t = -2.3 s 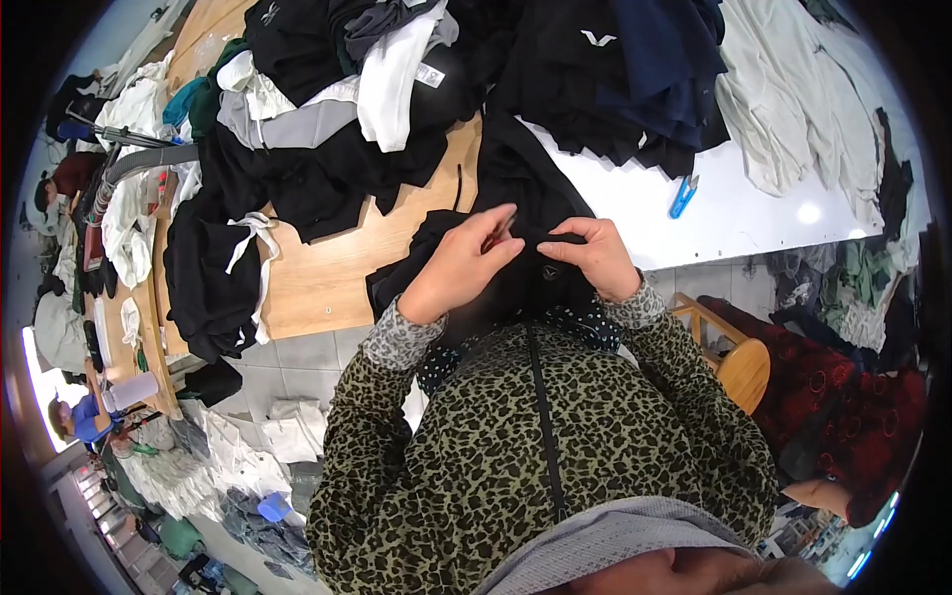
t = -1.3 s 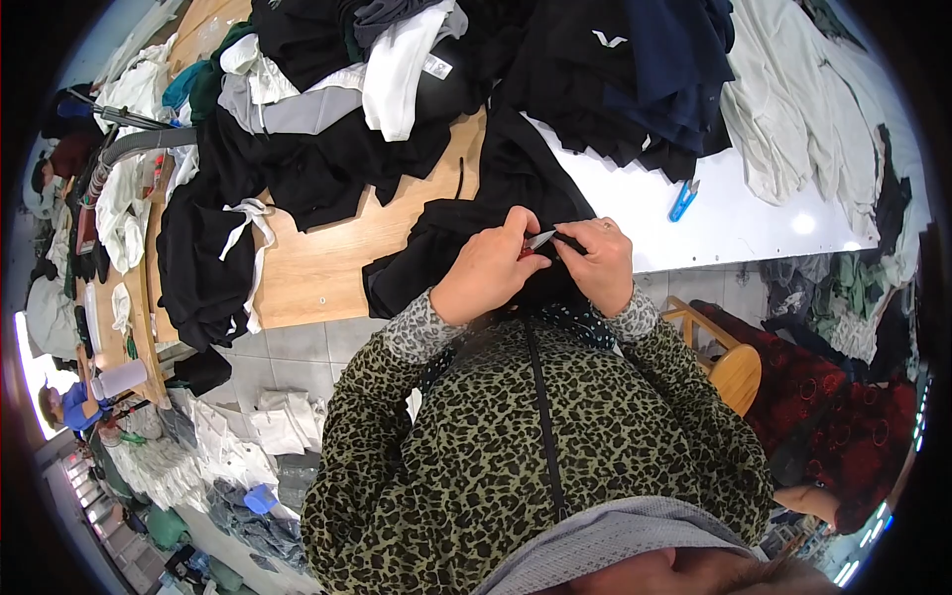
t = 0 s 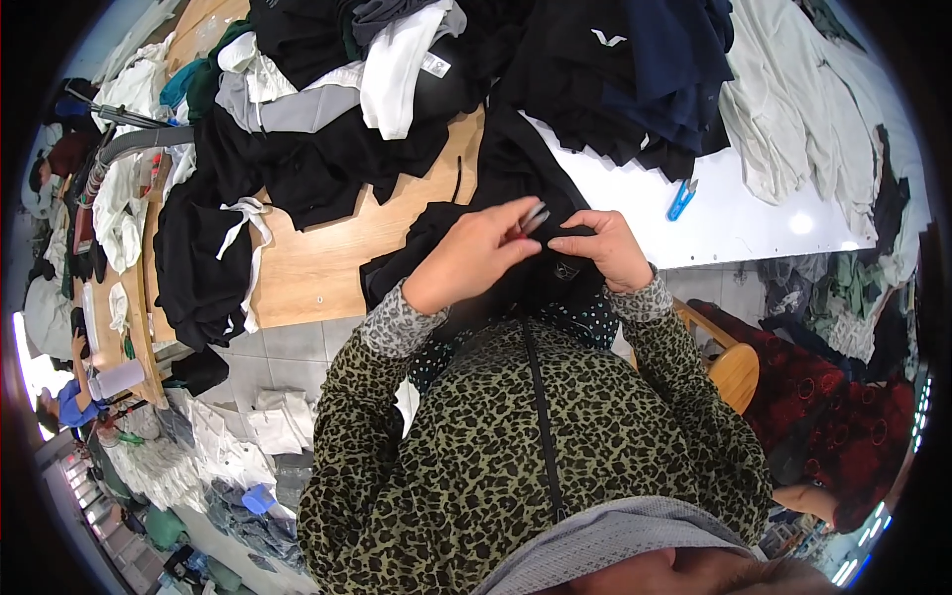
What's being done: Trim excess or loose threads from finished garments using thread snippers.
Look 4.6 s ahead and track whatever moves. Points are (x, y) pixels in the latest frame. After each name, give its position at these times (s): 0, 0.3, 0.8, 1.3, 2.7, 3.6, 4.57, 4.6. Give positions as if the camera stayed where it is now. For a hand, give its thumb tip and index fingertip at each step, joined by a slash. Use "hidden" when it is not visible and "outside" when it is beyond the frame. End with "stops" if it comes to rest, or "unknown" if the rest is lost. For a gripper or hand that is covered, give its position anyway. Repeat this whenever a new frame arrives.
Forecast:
red-handled thread snippers: (527, 223) (534, 239) (535, 241) (537, 242) (504, 232) (483, 247) (491, 246) (491, 246)
left hand: (534, 246)/(533, 200) (537, 257)/(529, 224) (539, 260)/(530, 227) (542, 259)/(535, 227) (537, 264)/(535, 235) (514, 266)/(511, 244) stops
right hand: (555, 244)/(555, 237) (558, 241)/(560, 230) (559, 241)/(563, 232) (560, 248)/(560, 239) (641, 197)/(605, 213) (610, 215)/(597, 222) (560, 258)/(562, 248) (560, 256)/(563, 250)

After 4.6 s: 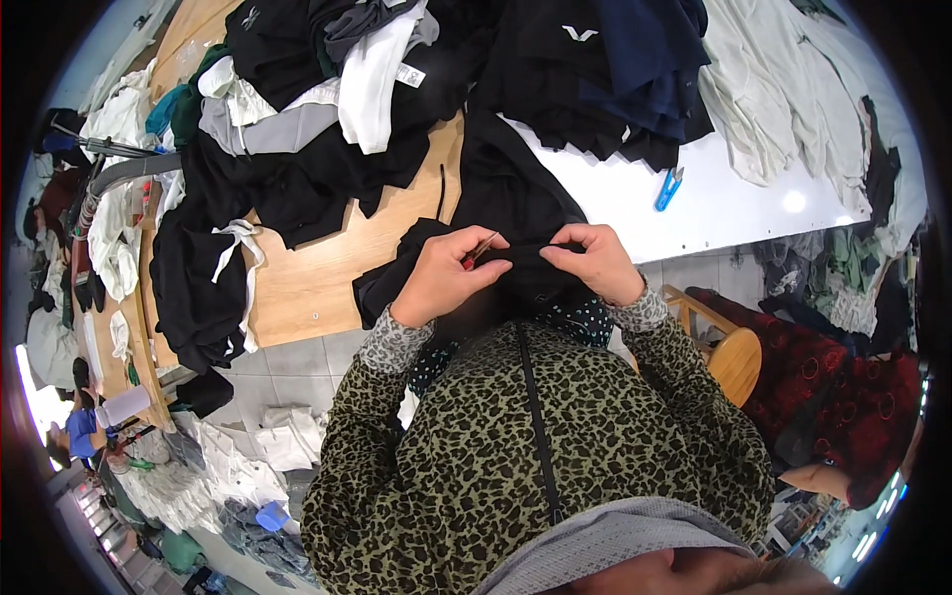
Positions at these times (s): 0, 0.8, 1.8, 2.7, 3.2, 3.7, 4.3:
red-handled thread snippers: (476, 253) (466, 254) (485, 258) (499, 253) (516, 227) (501, 218) (509, 214)
left hand: (506, 267)/(499, 246) (499, 268)/(495, 250) (517, 269)/(515, 237) (533, 260)/(532, 248) (542, 241)/(538, 250) (538, 236)/(535, 239) (539, 225)/(538, 237)
right hand: (547, 257)/(549, 250) (558, 258)/(547, 253) (552, 258)/(555, 248) (546, 268)/(544, 252) (547, 268)/(544, 249) (549, 262)/(545, 245) (553, 257)/(548, 231)

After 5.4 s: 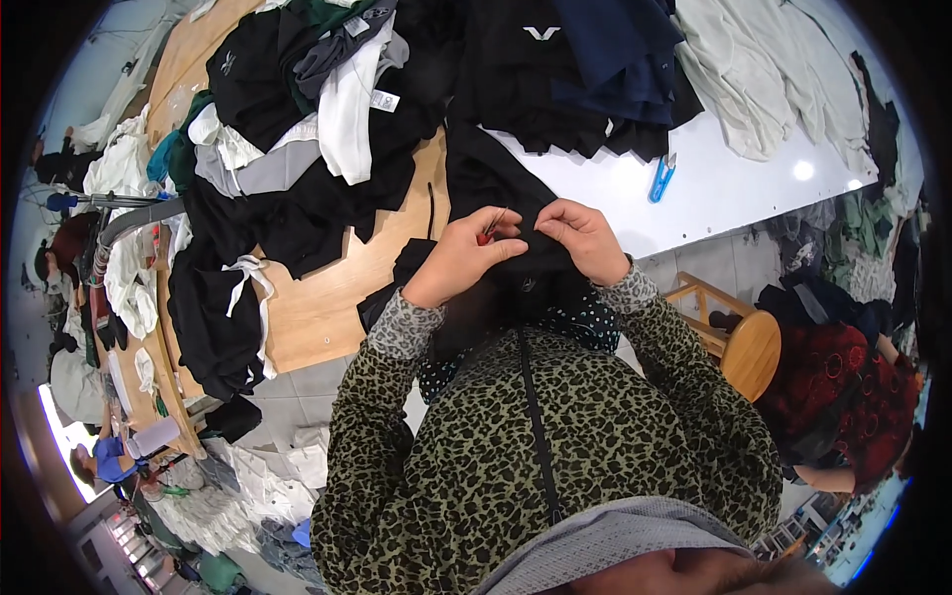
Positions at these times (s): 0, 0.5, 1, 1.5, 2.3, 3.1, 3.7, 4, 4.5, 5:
red-handled thread snippers: (488, 234) (499, 241) (508, 245) (509, 246) (510, 250) (491, 239) (530, 249) (510, 221) (523, 238) (523, 231)
left hand: (522, 242)/(516, 218) (506, 263)/(498, 235) (512, 266)/(506, 236) (517, 270)/(507, 235) (520, 273)/(513, 245) (527, 259)/(528, 235) (535, 248)/(529, 238) (535, 235)/(531, 238) stops
right hand: (541, 224)/(538, 225) (540, 222)/(535, 226) (538, 230)/(534, 231) (542, 233)/(535, 231) (544, 228)/(538, 230) (548, 255)/(542, 225) (540, 255)/(537, 242) (539, 258)/(538, 243) (538, 253)/(535, 242) (546, 251)/(540, 241)

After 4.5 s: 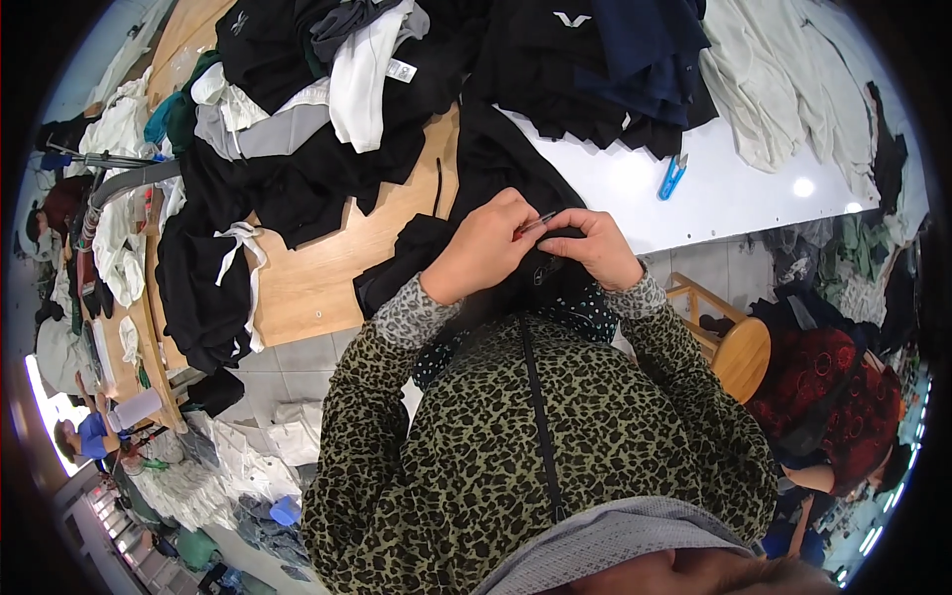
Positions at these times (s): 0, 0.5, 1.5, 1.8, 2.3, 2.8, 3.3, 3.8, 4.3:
left hand: (541, 230)/(531, 228) (545, 226)/(536, 230) (532, 257)/(523, 218) (534, 260)/(526, 233) (537, 258)/(527, 232) (540, 262)/(529, 231) (534, 251)/(524, 225) (564, 259)/(568, 221) (547, 265)/(551, 236)
right hand: (543, 244)/(541, 232) (551, 241)/(545, 231) (560, 239)/(554, 224) (558, 244)/(554, 231) (559, 246)/(555, 232) (559, 248)/(555, 233) (558, 250)/(554, 232) (579, 261)/(578, 237) (582, 270)/(586, 242)

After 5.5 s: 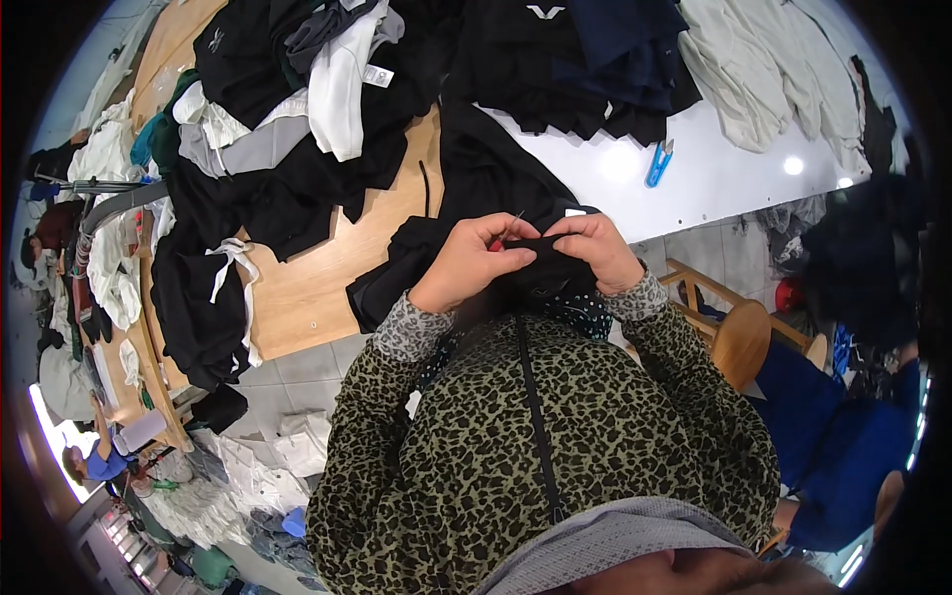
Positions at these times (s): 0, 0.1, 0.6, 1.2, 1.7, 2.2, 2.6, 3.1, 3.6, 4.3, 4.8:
red-handled thread snippers: (501, 238) (498, 232) (536, 247) (503, 225) (512, 222) (495, 220) (499, 232) (491, 234) (491, 253) (482, 216) (490, 203)
black garment with small emblem: (497, 247) (497, 247) (496, 245) (501, 255) (500, 251) (502, 246) (500, 238) (497, 234) (494, 226) (494, 233) (493, 238)
left hand: (530, 259)/(533, 236) (530, 252)/(533, 234) (536, 240)/(536, 229) (520, 240)/(514, 212) (540, 228)/(534, 224) (530, 222)/(526, 217) (541, 254)/(538, 214) (532, 246)/(522, 231) (525, 249)/(517, 239) (522, 233)/(516, 230) (514, 214)/(506, 219)
right hand: (553, 244)/(541, 243) (554, 237)/(542, 239) (551, 221)/(539, 228) (558, 214)/(544, 219) (558, 220)/(544, 225) (563, 213)/(553, 218) (552, 251)/(549, 211) (552, 240)/(552, 223) (557, 239)/(558, 229) (531, 229)/(529, 214) (525, 230)/(524, 223)

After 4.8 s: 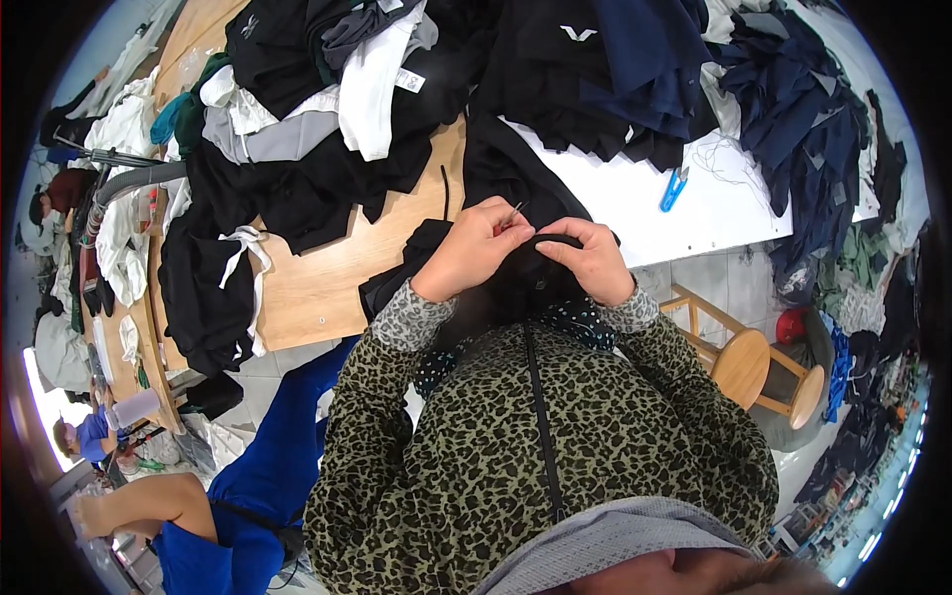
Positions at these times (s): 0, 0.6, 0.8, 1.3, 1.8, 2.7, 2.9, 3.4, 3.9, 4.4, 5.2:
red-handled thread snippers: (509, 217) (513, 236) (520, 239) (515, 238) (532, 224) (530, 210) (509, 213) (534, 247) (508, 223) (496, 237) (511, 239)
left hand: (531, 230)/(522, 234) (526, 255)/(515, 218) (535, 259)/(517, 228) (531, 254)/(516, 228) (550, 232)/(540, 224) (549, 226)/(542, 228) (531, 231)/(523, 201) (541, 264)/(531, 238) (539, 243)/(527, 193) (533, 278)/(536, 230) (529, 260)/(527, 248)
right hand: (540, 246)/(539, 239) (558, 233)/(556, 221) (558, 237)/(558, 225) (557, 238)/(557, 226) (551, 241)/(549, 232) (555, 245)/(554, 233) (563, 241)/(561, 228) (560, 247)/(557, 234) (565, 235)/(559, 225) (557, 277)/(546, 233) (540, 268)/(542, 238)

